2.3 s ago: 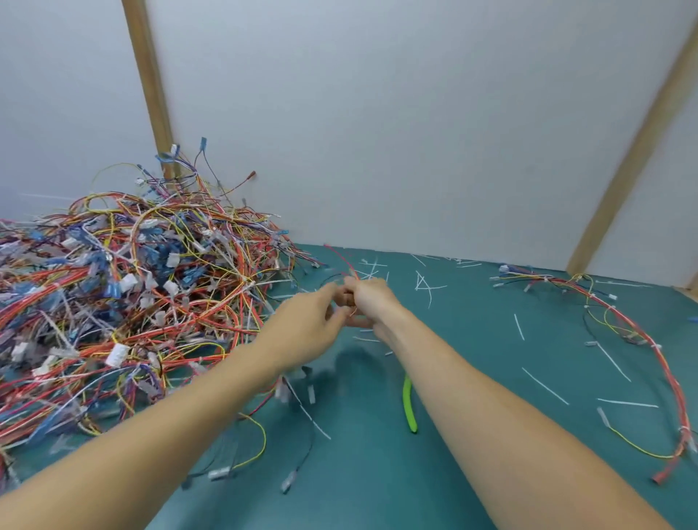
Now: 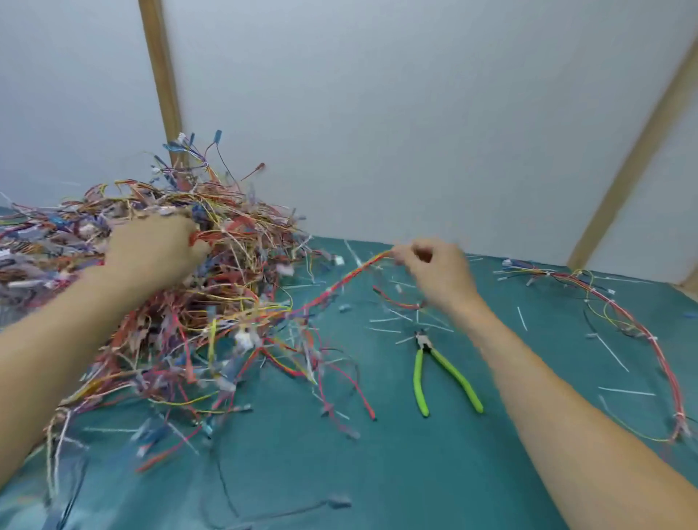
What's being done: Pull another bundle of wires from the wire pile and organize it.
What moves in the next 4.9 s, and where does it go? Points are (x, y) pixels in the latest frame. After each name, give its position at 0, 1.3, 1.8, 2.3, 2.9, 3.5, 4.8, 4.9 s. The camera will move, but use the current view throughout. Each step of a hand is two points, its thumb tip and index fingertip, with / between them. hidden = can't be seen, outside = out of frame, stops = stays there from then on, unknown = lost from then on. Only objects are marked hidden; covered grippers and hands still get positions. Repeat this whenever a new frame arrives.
multicolored zip-tied wire bundle: (344, 280) (314, 283) (418, 273) (557, 217) (512, 228) (541, 165) (507, 317) (506, 319)
left hand: (203, 236)/(181, 247) (271, 285)/(253, 305) (373, 309)/(357, 288) (287, 351)/(303, 346) (354, 317)/(351, 309) (332, 286)/(323, 290) (387, 320)/(398, 327) (386, 322)/(395, 325)
right hand: (396, 246)/(397, 264) (365, 256)/(349, 263) (429, 247)/(418, 252) (605, 174)/(596, 163) (534, 188)/(516, 177) (581, 107)/(570, 89) (427, 293)/(427, 274) (425, 307)/(423, 319)

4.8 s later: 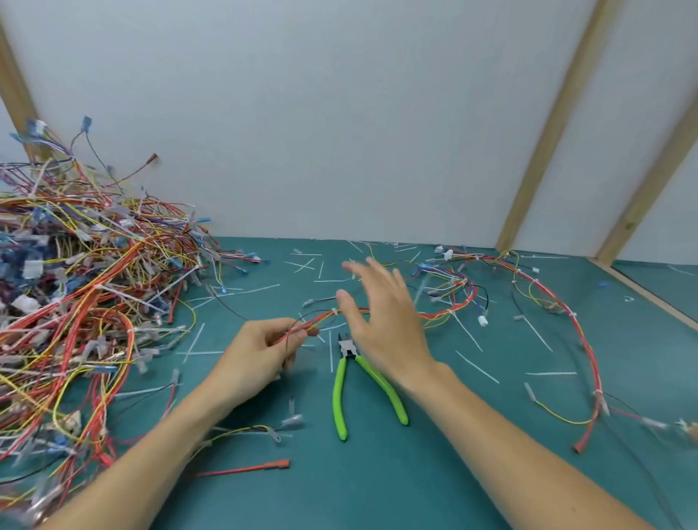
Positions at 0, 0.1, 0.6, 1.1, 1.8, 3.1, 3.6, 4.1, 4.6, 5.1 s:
multicolored zip-tied wire bundle: (431, 311) (429, 314) (440, 320) (444, 325) (441, 325) (417, 325) (360, 325) (348, 329) (329, 331) (337, 329)
left hand: (303, 329)/(315, 336) (301, 332)/(311, 334) (266, 311)/(264, 294) (297, 337)/(298, 333) (295, 351)/(297, 329) (307, 346)/(320, 316) (270, 312)/(279, 320) (257, 328)/(268, 325) (304, 338)/(307, 328) (284, 331)/(291, 333)
right hand: (344, 295)/(344, 272) (344, 310)/(344, 323) (363, 311)/(358, 318) (385, 304)/(379, 312) (392, 301)/(387, 309) (331, 328)/(320, 316) (369, 307)/(361, 324) (356, 326)/(350, 329) (339, 328)/(337, 330) (370, 317)/(359, 321)

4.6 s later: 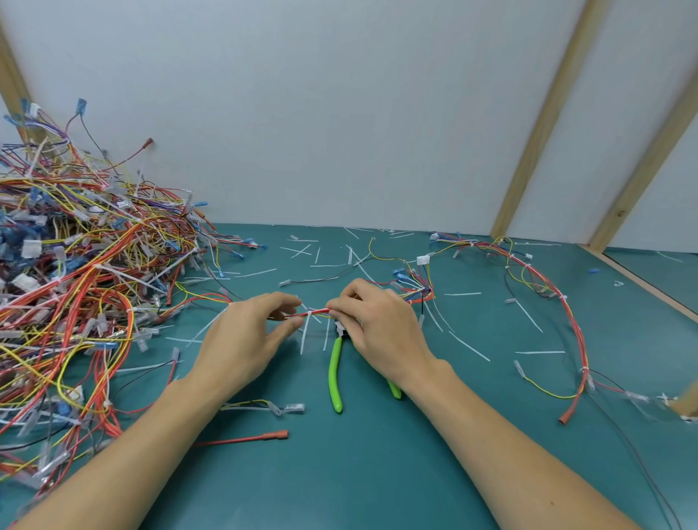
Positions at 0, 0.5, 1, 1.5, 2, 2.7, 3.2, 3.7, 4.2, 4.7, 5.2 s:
multicolored zip-tied wire bundle: (325, 310) (333, 309) (327, 315) (312, 310) (324, 284) (320, 287) (312, 306) (311, 328) (326, 311) (318, 299) (314, 292)
left hand: (301, 316)/(303, 307) (281, 310)/(288, 313) (254, 322)/(278, 305) (313, 316)/(316, 305) (283, 285)/(289, 305) (295, 301)/(307, 314) (278, 297)/(274, 321) (287, 299)/(316, 308) (316, 314)/(315, 330) (290, 293)/(294, 315) (283, 285)/(288, 311)
right hand: (335, 307)/(333, 309) (365, 297)/(355, 301) (357, 308)/(356, 312) (322, 307)/(323, 308) (400, 267)/(392, 253) (363, 286)/(361, 249) (329, 303)/(337, 311) (332, 302)/(344, 321) (384, 267)/(374, 265) (368, 295)/(357, 280) (351, 290)/(349, 290)

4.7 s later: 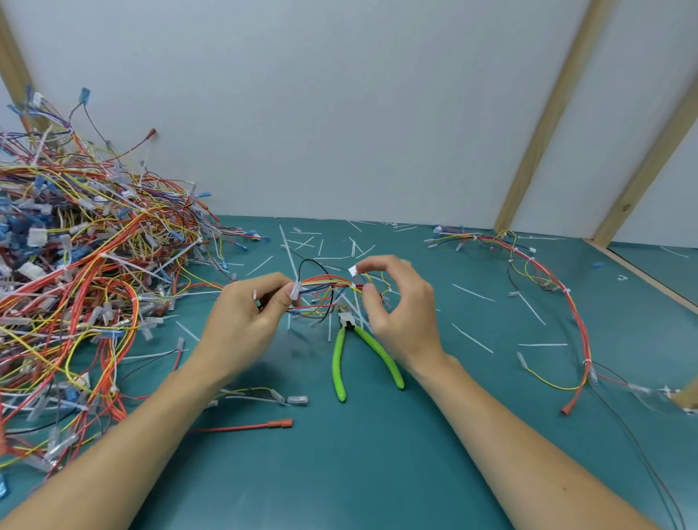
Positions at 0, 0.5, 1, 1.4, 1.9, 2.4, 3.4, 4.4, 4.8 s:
multicolored zip-tied wire bundle: (322, 290) (318, 283) (320, 283) (323, 294) (324, 333) (332, 331) (330, 303) (324, 299) (320, 300)
left hand: (295, 283)/(298, 305) (287, 275)/(292, 302) (295, 284)/(299, 307) (297, 278)/(313, 310) (321, 293)/(333, 359) (342, 330)/(347, 337) (321, 319)/(324, 272) (319, 297)/(327, 298) (308, 286)/(321, 278)
right hand: (371, 286)/(361, 271) (354, 281)/(353, 281) (358, 276)/(359, 282) (359, 293)/(359, 286) (358, 299)/(359, 305) (351, 308)/(348, 299) (338, 288)/(345, 293) (343, 284)/(344, 284) (338, 290)/(345, 285)

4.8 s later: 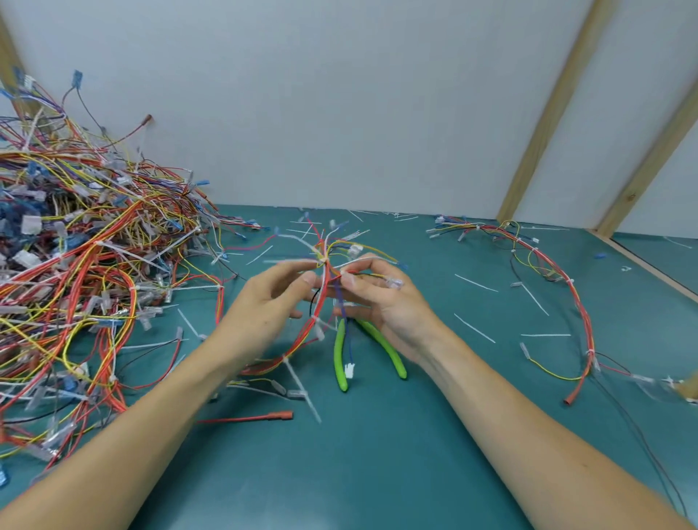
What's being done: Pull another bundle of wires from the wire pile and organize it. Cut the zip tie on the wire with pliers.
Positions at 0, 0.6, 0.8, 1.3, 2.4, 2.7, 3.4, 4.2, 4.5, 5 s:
green-handled cutting pliers: (358, 343) (357, 339) (355, 326) (401, 266) (398, 266) (413, 264) (434, 256) (406, 258) (406, 267) (368, 277)
multicolored zip-tied wire bundle: (322, 290) (267, 295) (270, 295) (317, 286) (342, 282) (351, 287) (335, 285) (362, 327) (389, 333) (339, 369)
left hand: (309, 275)/(323, 267) (268, 256)/(275, 262) (278, 259)/(286, 261) (316, 289)/(328, 293) (317, 293)/(348, 274) (320, 299)/(353, 284) (315, 291)/(338, 275) (348, 366)/(377, 352) (386, 345)/(401, 325) (322, 294)/(318, 291)
right hand: (340, 280)/(347, 274) (359, 329)/(384, 332) (366, 313)/(387, 316) (403, 260)/(391, 258) (373, 251)/(357, 258) (383, 247)/(370, 246) (410, 242)/(400, 237) (385, 271)/(389, 290) (383, 289)/(394, 281) (338, 305)/(344, 295)

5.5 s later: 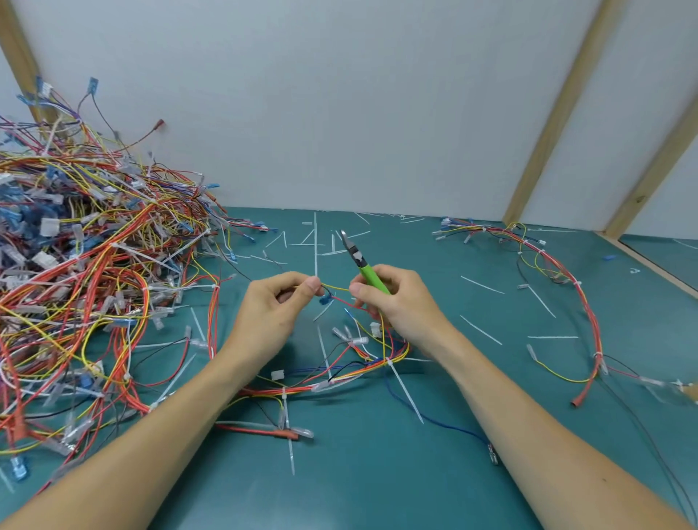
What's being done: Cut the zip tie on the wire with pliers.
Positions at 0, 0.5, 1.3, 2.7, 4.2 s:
green-handled cutting pliers: (370, 274) (372, 279) (387, 273) (369, 290) (358, 294)
multicolored zip-tied wire bundle: (349, 366) (350, 369) (343, 373) (327, 370) (329, 372)
left hand: (317, 276)/(322, 297) (346, 314)/(342, 323) (341, 290)/(343, 299) (305, 284)/(309, 292) (308, 290)/(307, 295)
right hand: (350, 287)/(354, 291) (350, 291)/(354, 293) (358, 268)/(361, 273) (362, 290)/(376, 295) (349, 296)/(361, 298)

